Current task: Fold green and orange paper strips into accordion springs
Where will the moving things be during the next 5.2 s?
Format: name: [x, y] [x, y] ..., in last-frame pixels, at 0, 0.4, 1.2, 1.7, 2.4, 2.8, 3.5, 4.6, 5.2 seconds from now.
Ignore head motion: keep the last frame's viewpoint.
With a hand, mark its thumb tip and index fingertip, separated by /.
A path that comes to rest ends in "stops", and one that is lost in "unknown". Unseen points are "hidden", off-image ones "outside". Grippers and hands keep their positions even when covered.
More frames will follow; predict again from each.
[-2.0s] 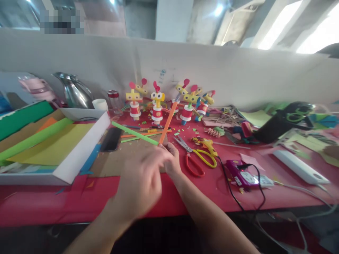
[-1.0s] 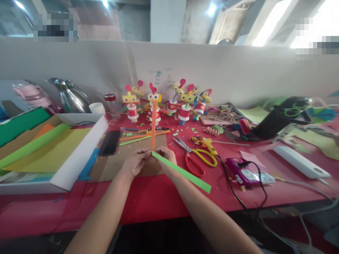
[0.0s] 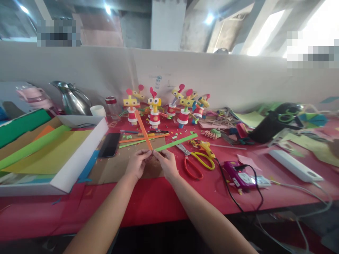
green paper strip: [175, 143] [178, 143] [166, 131] [168, 131] [167, 130] [162, 128] [168, 128] [165, 130] [162, 127]
orange paper strip: [144, 131] [140, 130] [135, 136] [137, 137] [137, 139] [132, 140] [131, 138] [129, 140] [130, 142]
right hand: [154, 150]/[156, 157] [155, 151]/[155, 156] [150, 154]/[151, 156] [152, 153]/[153, 161] [152, 153]/[155, 161] [151, 154]/[152, 160] [154, 151]/[155, 159] [152, 152]/[151, 155] [154, 151]/[153, 150]

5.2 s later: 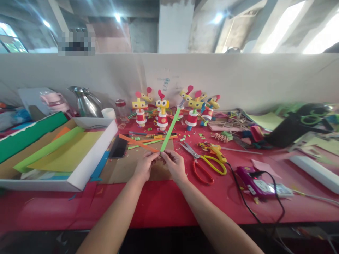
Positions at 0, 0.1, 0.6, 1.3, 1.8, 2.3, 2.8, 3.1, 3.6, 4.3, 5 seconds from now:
green paper strip: [171, 130] [170, 131] [171, 130] [165, 130] [160, 129] [154, 131] [151, 134] [146, 137] [142, 143] [136, 149] [136, 153]
orange paper strip: [139, 144] [138, 144] [139, 145] [177, 166] [186, 154] [186, 150] [183, 144] [181, 142] [175, 139] [164, 133] [165, 135]

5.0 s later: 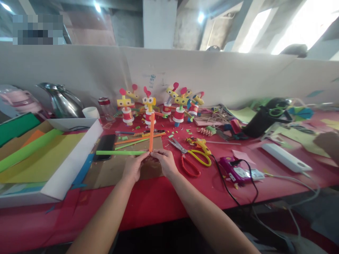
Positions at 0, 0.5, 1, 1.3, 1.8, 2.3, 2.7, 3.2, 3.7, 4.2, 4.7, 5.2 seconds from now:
green paper strip: [122, 153] [121, 153] [123, 152] [122, 153] [121, 149] [123, 146] [120, 151] [165, 159] [174, 145] [169, 143] [166, 137] [165, 133]
orange paper strip: [152, 133] [150, 132] [153, 131] [153, 131] [152, 133] [156, 130] [152, 131] [147, 130] [141, 128] [135, 133] [127, 137] [126, 144]

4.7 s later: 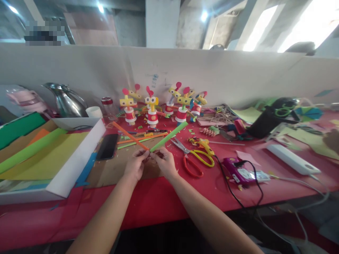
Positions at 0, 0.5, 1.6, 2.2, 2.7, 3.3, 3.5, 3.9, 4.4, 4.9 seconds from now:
green paper strip: [169, 137] [168, 133] [146, 129] [158, 128] [144, 129] [160, 132] [160, 131] [159, 130] [156, 130] [149, 129]
orange paper strip: [130, 136] [128, 144] [127, 152] [127, 149] [123, 145] [127, 142] [128, 143] [128, 145] [139, 152] [170, 154]
left hand: [150, 151]/[146, 151] [153, 153]/[151, 150] [151, 152]/[148, 152] [154, 152]/[153, 150] [148, 151]/[146, 149] stops
right hand: [150, 154]/[152, 154] [154, 153]/[155, 154] [152, 155]/[152, 155] [154, 152]/[156, 153] [158, 147]/[159, 153] [153, 151]/[151, 152] [154, 150]/[153, 151] [153, 151]/[153, 151] stops

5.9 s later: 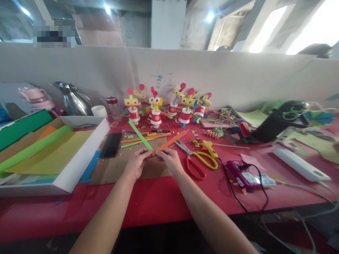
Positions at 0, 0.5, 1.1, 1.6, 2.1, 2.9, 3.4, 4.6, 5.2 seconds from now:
green paper strip: [140, 135] [137, 142] [134, 147] [132, 148] [133, 146] [136, 148] [133, 148] [175, 150] [170, 136]
orange paper strip: [171, 142] [166, 139] [161, 132] [159, 132] [162, 130] [156, 129] [162, 131] [151, 132] [137, 137]

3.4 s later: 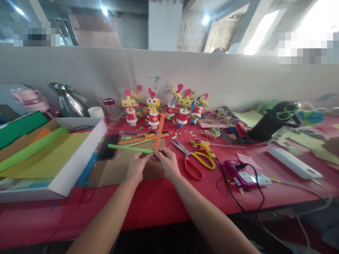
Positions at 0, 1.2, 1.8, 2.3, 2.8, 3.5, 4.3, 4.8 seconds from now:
green paper strip: [131, 149] [173, 151] [167, 137] [161, 134] [155, 131] [155, 133] [163, 135] [153, 132]
orange paper strip: [159, 132] [148, 133] [135, 138] [136, 142] [136, 144] [130, 146] [132, 146] [134, 143]
left hand: [155, 154]/[153, 151] [152, 152]/[148, 151] [153, 152]/[151, 151] [152, 153]/[149, 155] [150, 152]/[147, 153] [151, 152]/[148, 153] [152, 153]/[150, 153] [149, 151]/[147, 152]
right hand: [156, 151]/[155, 152] [153, 155]/[151, 153] [154, 153]/[153, 155] [152, 156]/[154, 153] [151, 157]/[152, 153] [151, 157]/[152, 154] [152, 155]/[155, 163] [149, 157]/[153, 155]

